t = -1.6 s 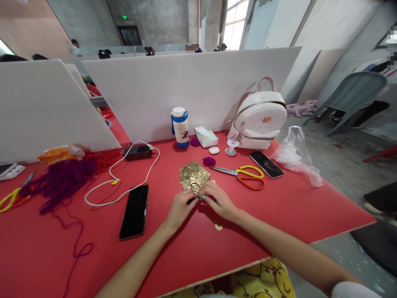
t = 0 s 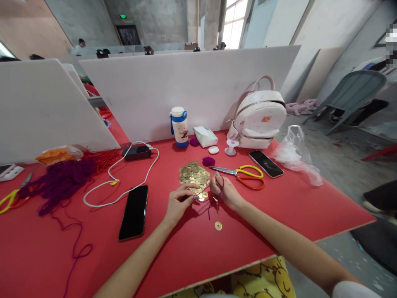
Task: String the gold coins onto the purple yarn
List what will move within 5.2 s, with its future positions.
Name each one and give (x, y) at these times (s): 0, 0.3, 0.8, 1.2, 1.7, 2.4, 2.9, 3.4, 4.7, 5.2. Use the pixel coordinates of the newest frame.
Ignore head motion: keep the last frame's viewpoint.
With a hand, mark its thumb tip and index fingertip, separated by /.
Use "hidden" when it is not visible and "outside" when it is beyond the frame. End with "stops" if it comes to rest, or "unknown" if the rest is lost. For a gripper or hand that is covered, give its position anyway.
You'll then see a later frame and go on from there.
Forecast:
purple yarn strand with strung gold coin: (204, 195) (205, 201) (194, 196) (194, 194) (196, 200) (201, 195) stops
left hand: (198, 195)/(198, 200) (203, 201)/(202, 206) (187, 188)/(189, 189) (192, 191)/(193, 193) (195, 193)/(196, 195) (198, 194)/(201, 193) stops
right hand: (215, 173)/(214, 186) (213, 173)/(214, 177) (201, 196)/(193, 193) (194, 208)/(193, 205) (200, 201)/(198, 209) (205, 186)/(199, 190) (208, 189)/(205, 197) (202, 191)/(200, 191) (202, 192)/(203, 193) (203, 196)/(201, 192)

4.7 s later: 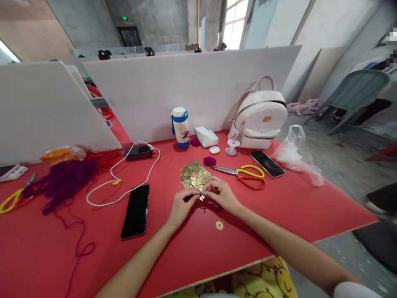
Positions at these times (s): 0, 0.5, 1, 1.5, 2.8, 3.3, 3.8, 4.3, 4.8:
left hand: (199, 195)/(202, 195) (198, 194)/(201, 195) (198, 194)/(201, 194) (196, 192)/(199, 191) (197, 191)/(198, 191) (202, 196)/(202, 194) (203, 202)/(202, 199) (205, 203)/(205, 201) (201, 194)/(202, 194)
right hand: (203, 191)/(204, 193) (205, 195)/(202, 192) (212, 186)/(212, 193) (217, 177)/(218, 161) (201, 202)/(199, 206) (205, 187)/(201, 190) (206, 188)/(205, 194) (210, 181)/(208, 187) (213, 176)/(210, 181)

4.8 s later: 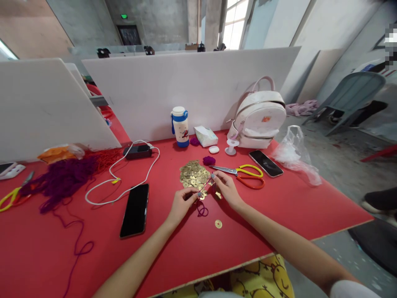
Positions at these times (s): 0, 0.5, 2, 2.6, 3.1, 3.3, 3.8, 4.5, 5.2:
purple yarn strand with strung gold coin: (202, 199) (199, 200) (202, 202) (216, 203) (206, 196) (202, 193) (194, 195) (197, 199) (200, 191)
left hand: (201, 193)/(201, 193) (197, 190)/(198, 193) (199, 196)/(200, 198) (215, 220)/(216, 225) (203, 199)/(202, 203) (199, 193)/(198, 198) (190, 188)/(191, 193) (195, 191)/(195, 196) (196, 192)/(199, 191)
right hand: (212, 175)/(209, 180) (198, 196)/(197, 195) (199, 204)/(202, 190) (218, 167)/(220, 175) (220, 169)/(221, 159) (219, 172)/(216, 163) (201, 200)/(193, 194) (198, 208)/(197, 210) (204, 190)/(201, 188)

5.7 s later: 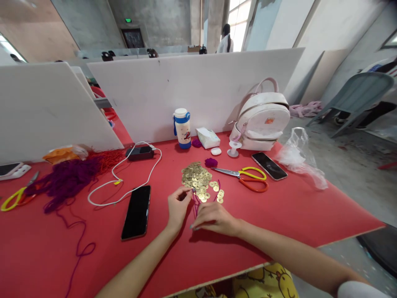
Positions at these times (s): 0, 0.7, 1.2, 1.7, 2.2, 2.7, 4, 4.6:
left hand: (192, 191)/(193, 191) (200, 196)/(201, 196) stops
right hand: (197, 227)/(190, 228) (204, 192)/(202, 195) (206, 189)/(204, 191) (205, 194)/(205, 191) (204, 195)/(210, 193) (204, 194)/(208, 193) (204, 194)/(206, 188) (205, 192)/(206, 188)

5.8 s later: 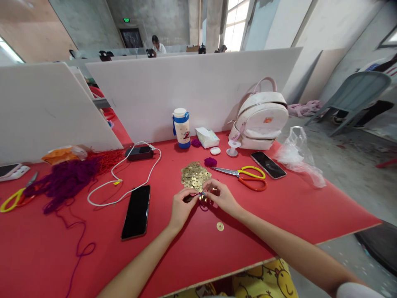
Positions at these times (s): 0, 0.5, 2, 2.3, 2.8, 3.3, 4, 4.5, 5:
left hand: (199, 195)/(200, 195) (198, 194)/(200, 193) (200, 196)/(201, 194) (198, 195)/(198, 193) (198, 194)/(198, 192) (194, 190)/(193, 189) stops
right hand: (204, 192)/(204, 189) (208, 192)/(202, 190) (227, 168)/(225, 174) (219, 176)/(216, 167) (203, 195)/(207, 187) (201, 200)/(203, 205) (204, 202)/(204, 209) (203, 197)/(200, 198) (211, 185)/(209, 188)

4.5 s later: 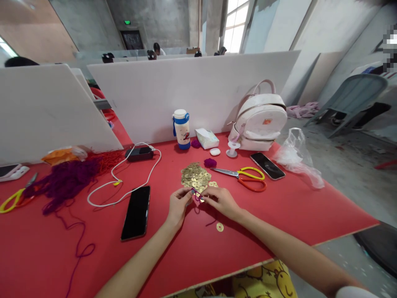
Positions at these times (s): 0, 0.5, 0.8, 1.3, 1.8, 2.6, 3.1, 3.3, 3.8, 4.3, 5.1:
purple yarn strand with strung gold coin: (197, 199) (200, 198) (198, 198) (196, 197) (196, 200) (198, 200) (199, 199) (199, 199) (199, 198) (201, 199) (205, 202)
left hand: (195, 191)/(193, 190) (194, 190)/(193, 190) (195, 190)/(193, 189) (191, 189)/(190, 188) (194, 190)/(191, 189) (196, 191)/(193, 191) (196, 191)/(195, 192) (196, 192)/(195, 191) (196, 191)/(193, 194) (201, 197)/(197, 194) (203, 204)/(203, 199)
right hand: (202, 198)/(199, 198) (211, 185)/(209, 189) (204, 194)/(202, 194) (204, 194)/(201, 192) (197, 209)/(199, 212) (200, 204)/(203, 209) (204, 194)/(203, 184) (204, 193)/(201, 189) (206, 190)/(205, 192) (207, 189)/(206, 190) (210, 184)/(211, 187)

